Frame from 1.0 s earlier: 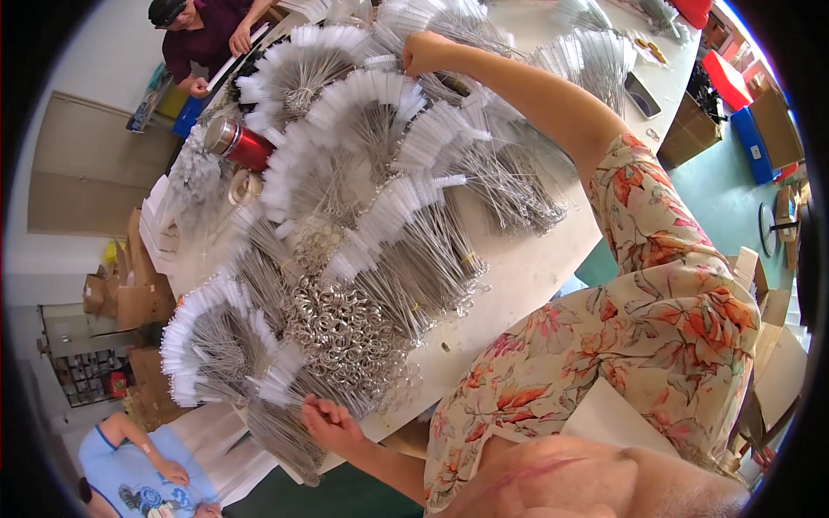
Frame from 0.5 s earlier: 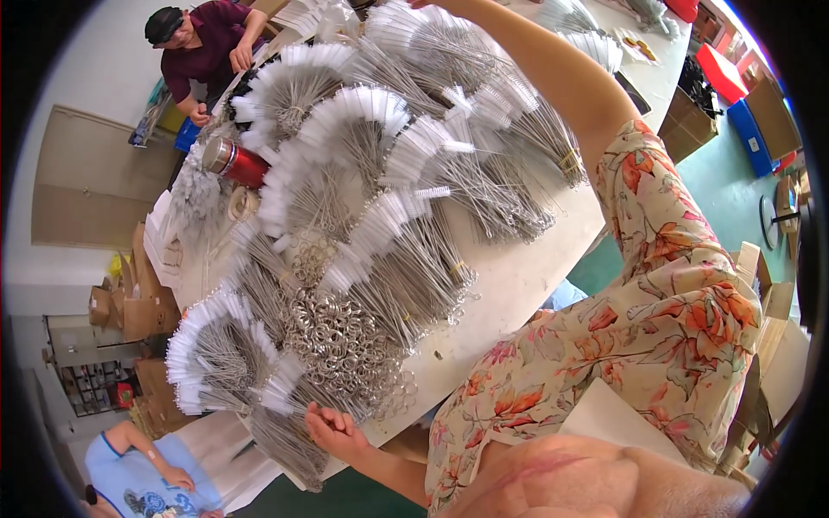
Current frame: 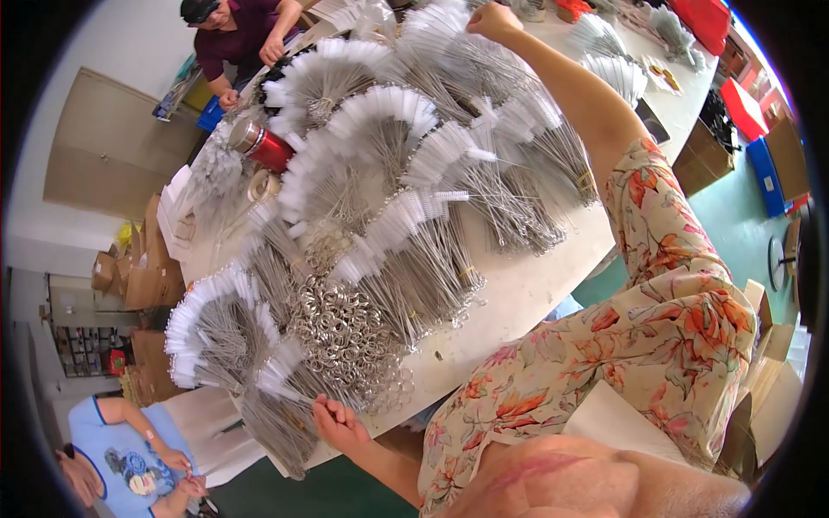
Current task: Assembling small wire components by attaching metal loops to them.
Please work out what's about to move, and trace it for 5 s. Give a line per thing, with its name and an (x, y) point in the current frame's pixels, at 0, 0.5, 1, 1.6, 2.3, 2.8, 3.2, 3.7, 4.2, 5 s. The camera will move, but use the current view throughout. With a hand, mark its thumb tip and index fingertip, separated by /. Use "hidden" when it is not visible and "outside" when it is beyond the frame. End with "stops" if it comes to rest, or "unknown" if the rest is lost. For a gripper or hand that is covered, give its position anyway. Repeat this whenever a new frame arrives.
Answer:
bunch of white-bristled wire brushes: (377, 122) (340, 165) (438, 323) (435, 304) (519, 262) (457, 311) (444, 310) (447, 314) (467, 310) (442, 323)
white-bristled wire brush: (295, 395) (297, 323) hidden hidden hidden hidden hidden hidden hidden hidden
metal ring: hidden hidden hidden hidden (387, 329) (397, 332) (400, 337) (402, 345) (404, 357) (388, 354)
left hand: (312, 406)/(322, 398) (340, 327)/(335, 310) (399, 322)/(401, 313) (420, 355)/(400, 333) (385, 321)/(379, 322) (388, 328)/(391, 326) (391, 335)/(392, 327) (394, 343)/(392, 330) (398, 351)/(398, 342) (389, 364)/(374, 347)
right hand: (469, 29)/(477, 26) (345, 212)/(326, 213) (391, 284)/(381, 294) (416, 330)/(425, 336) (464, 320)/(465, 318) (403, 332)/(405, 335) (407, 342)/(406, 341) (409, 349)/(408, 349) (414, 364)/(409, 364) (400, 355)/(402, 351)

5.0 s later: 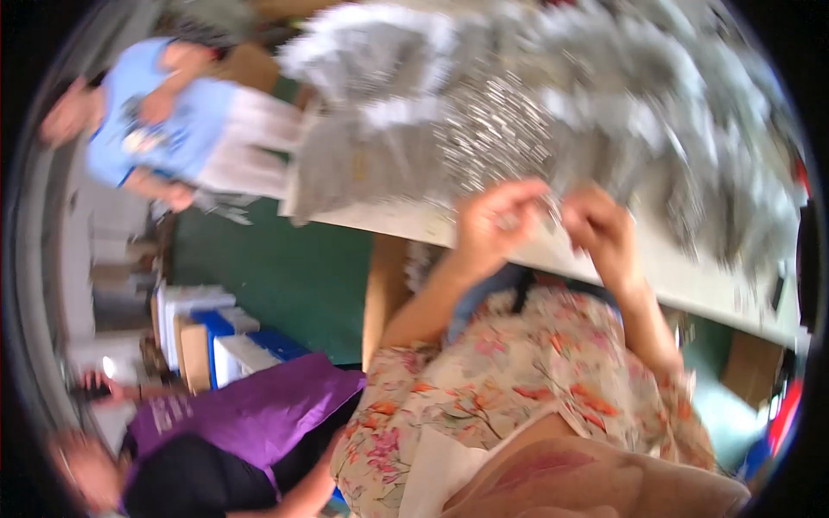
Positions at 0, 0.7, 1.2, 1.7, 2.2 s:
bunch of white-bristled wire brushes: (589, 240) (621, 224) (620, 254) (622, 252) (602, 250)
metal ring: (549, 207) (530, 198) hidden hidden hidden
thin wire brush: hidden hidden hidden (306, 155) (304, 133)
left hand: (538, 217)/(539, 187) (518, 202)/(531, 173) (378, 147)/(380, 140) (314, 162)/(309, 173) (310, 152)/(312, 150)
right hand: (564, 220)/(562, 219) (542, 209)/(538, 205) (563, 244)/(566, 237) (569, 233)/(571, 225) (583, 123)/(594, 125)

